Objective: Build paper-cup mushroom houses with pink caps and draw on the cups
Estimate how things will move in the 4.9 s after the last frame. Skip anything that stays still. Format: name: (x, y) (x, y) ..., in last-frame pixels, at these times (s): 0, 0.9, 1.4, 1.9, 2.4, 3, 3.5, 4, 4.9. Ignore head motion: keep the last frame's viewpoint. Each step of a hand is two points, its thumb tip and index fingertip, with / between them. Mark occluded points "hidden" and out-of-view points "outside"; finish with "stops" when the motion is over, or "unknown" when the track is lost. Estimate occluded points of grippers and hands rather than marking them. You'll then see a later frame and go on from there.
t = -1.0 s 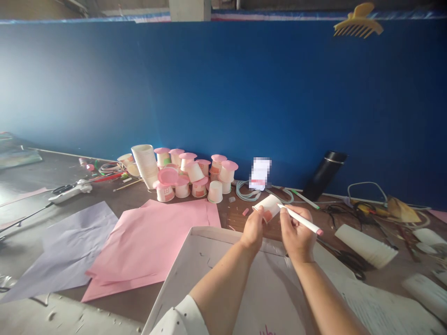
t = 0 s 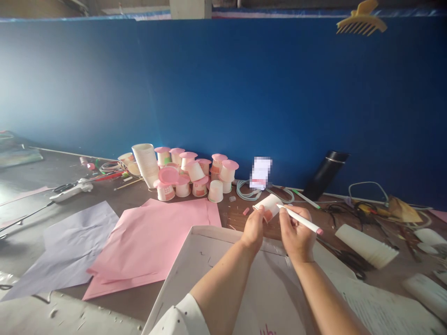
left hand: (262, 205)/(268, 205) (264, 203)/(270, 203) (262, 204)/(269, 204) (256, 203)/(259, 200) (252, 203)/(262, 200) (254, 203)/(259, 201) (258, 204)/(263, 202) unknown

